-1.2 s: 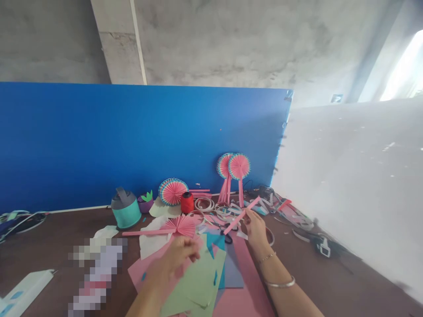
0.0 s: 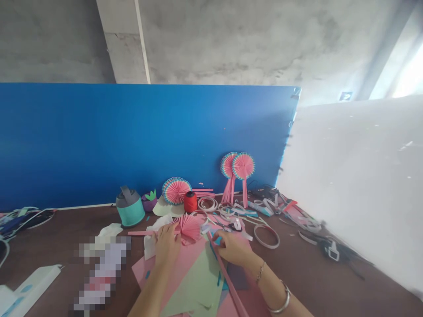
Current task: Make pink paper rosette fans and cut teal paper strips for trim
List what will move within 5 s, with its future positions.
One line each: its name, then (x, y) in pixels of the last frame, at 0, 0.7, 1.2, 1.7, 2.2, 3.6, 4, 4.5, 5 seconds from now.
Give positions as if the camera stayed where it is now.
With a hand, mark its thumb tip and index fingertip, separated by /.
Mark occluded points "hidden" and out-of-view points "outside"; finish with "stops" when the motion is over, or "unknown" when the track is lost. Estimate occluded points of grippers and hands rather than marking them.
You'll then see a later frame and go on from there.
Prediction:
pink pleated paper fan with one handle: (186, 229) (182, 230) (196, 228) (216, 244) (206, 238) stops
thin white tape roll: hidden hidden (228, 209) (225, 206) (211, 219) (207, 222) (211, 223) (217, 223) (218, 223)
left hand: (175, 234)/(178, 227) (169, 223)/(169, 224) (186, 228)/(189, 230) (204, 252)/(212, 250) (202, 240)/(203, 222) (199, 237)/(203, 233) (194, 231)/(194, 235) stops
right hand: (221, 251)/(214, 243) (228, 228)/(223, 228) (230, 215)/(226, 215) (228, 208)/(224, 212) (211, 231)/(211, 236) (206, 236)/(210, 247) (211, 232)/(208, 241) (215, 229)/(213, 237) (216, 228)/(217, 241)

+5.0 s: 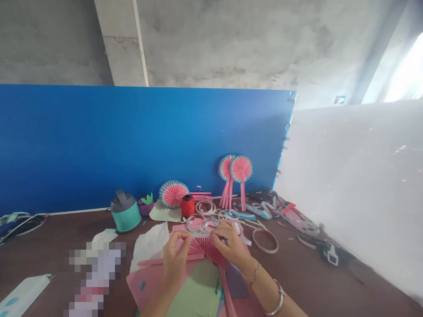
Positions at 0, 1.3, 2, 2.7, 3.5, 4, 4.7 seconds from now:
pink pleated paper fan with one handle: (202, 247) (202, 247) (202, 247) (204, 247) (204, 243) (195, 237) (198, 241)
thin white tape roll: (216, 228) (217, 226) (226, 219) stops
left hand: (190, 236)/(189, 239) (192, 238)/(192, 241) (193, 237)/(191, 241) (199, 243)/(198, 248) (197, 248)/(204, 247) (195, 241)/(202, 241) (203, 246)/(209, 241)
right hand: (213, 233)/(215, 246) (214, 231)/(215, 241) (224, 230)/(217, 218) (210, 242)/(207, 245) (214, 233)/(213, 237) (212, 236)/(213, 232) (216, 229)/(215, 224)

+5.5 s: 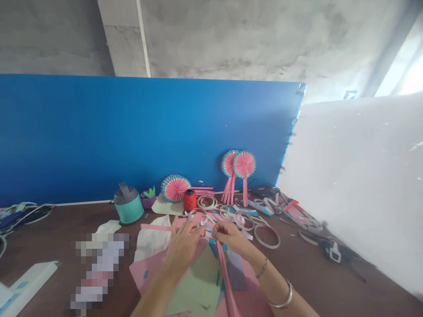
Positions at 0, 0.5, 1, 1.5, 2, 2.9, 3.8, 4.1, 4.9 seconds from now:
left hand: (197, 235)/(207, 228) (197, 236)/(206, 228) (198, 237)/(207, 229) (200, 238)/(210, 230) (196, 237)/(206, 230) (197, 237)/(207, 231) (201, 238)/(209, 232) (202, 236)/(208, 229) (192, 223)/(194, 213)
right hand: (213, 235)/(215, 237) (215, 236)/(216, 237) (213, 236)/(216, 237) (207, 236)/(217, 238) (210, 236)/(215, 238) (213, 239)/(215, 229) (209, 238)/(214, 228) (210, 239)/(212, 232) (198, 239)/(205, 239)

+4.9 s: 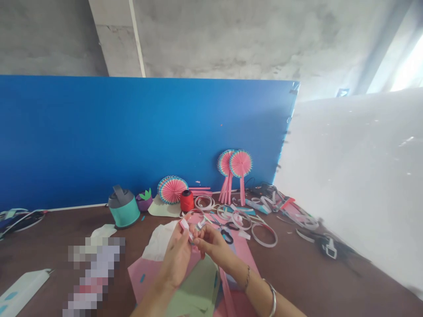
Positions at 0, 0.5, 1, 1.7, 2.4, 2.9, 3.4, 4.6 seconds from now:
pink pleated paper fan with one handle: (188, 233) (194, 239) (192, 239) (189, 243) (192, 236) (199, 239) (200, 239) (193, 237)
left hand: (187, 225)/(190, 214) (195, 236)/(202, 225) (192, 237)/(195, 224) (188, 230)/(188, 247) (188, 227)/(193, 223) (200, 237)/(205, 224) (199, 237)/(207, 225) (188, 229)/(194, 220)
right hand: (194, 241)/(202, 240) (200, 244)/(195, 223) (195, 247)/(194, 244) (189, 259)/(192, 257) (199, 231)/(203, 236) (201, 232)/(208, 245) (201, 234)/(209, 246) (203, 234)/(204, 241)

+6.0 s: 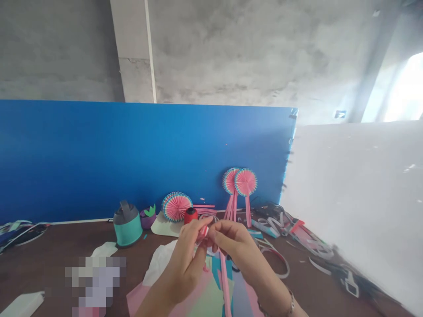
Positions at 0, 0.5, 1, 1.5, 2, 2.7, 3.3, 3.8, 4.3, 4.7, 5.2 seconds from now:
pink pleated paper fan with one handle: (203, 233) (200, 235) (202, 235) (202, 235) (203, 236) (204, 237) (203, 237) (203, 237) (203, 237) (204, 237) (189, 225)
left hand: (204, 242)/(209, 221) (197, 240)/(214, 223) (198, 240)/(215, 224) (199, 239)/(215, 223) (198, 239)/(215, 223) (200, 243)/(219, 226) (202, 243)/(214, 227) (200, 242)/(215, 222) (200, 243)/(216, 222) (202, 243)/(215, 226) (186, 218)/(194, 221)
right hand: (206, 228)/(210, 244) (202, 234)/(208, 248) (205, 237)/(209, 246) (210, 240)/(213, 246) (209, 240)/(210, 249) (219, 244)/(215, 251) (210, 239)/(209, 249) (216, 243)/(211, 248) (215, 243)/(209, 249) (217, 244)/(214, 249) (218, 237)/(218, 242)

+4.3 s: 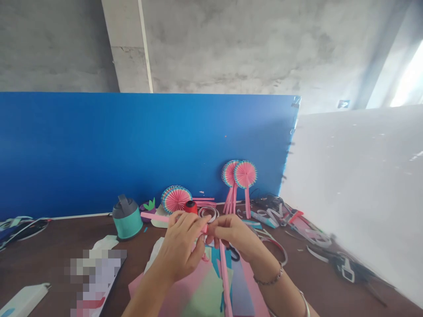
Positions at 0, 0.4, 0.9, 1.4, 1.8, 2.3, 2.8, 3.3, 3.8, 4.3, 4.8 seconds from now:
long pink paper handle strip: (225, 280) (225, 280) (225, 280) (225, 280) (227, 281) (240, 279) (227, 249) (219, 229) hidden hidden hidden
pink pleated paper fan with one handle: (201, 229) (202, 229) (187, 218) (174, 213) (175, 213) (177, 214) (200, 231) (197, 231) (198, 231) (195, 226) (196, 228)
left hand: (198, 235)/(215, 214) (200, 235)/(214, 218) (184, 210)/(192, 214) (173, 204)/(177, 208) (174, 204)/(175, 220) (178, 204)/(182, 203) (203, 221)/(211, 219) (202, 221)/(209, 229) (201, 221)/(209, 216) (196, 216)/(203, 209) (197, 218)/(203, 212)
right hand: (214, 235)/(208, 241) (216, 236)/(212, 241) (217, 229)/(217, 234) (240, 225)/(240, 227) (226, 254)/(225, 256) (218, 245)/(220, 246) (209, 224)/(211, 229) (209, 220)/(206, 215) (207, 220)/(212, 227) (200, 228)/(203, 234) (200, 228)/(202, 234)

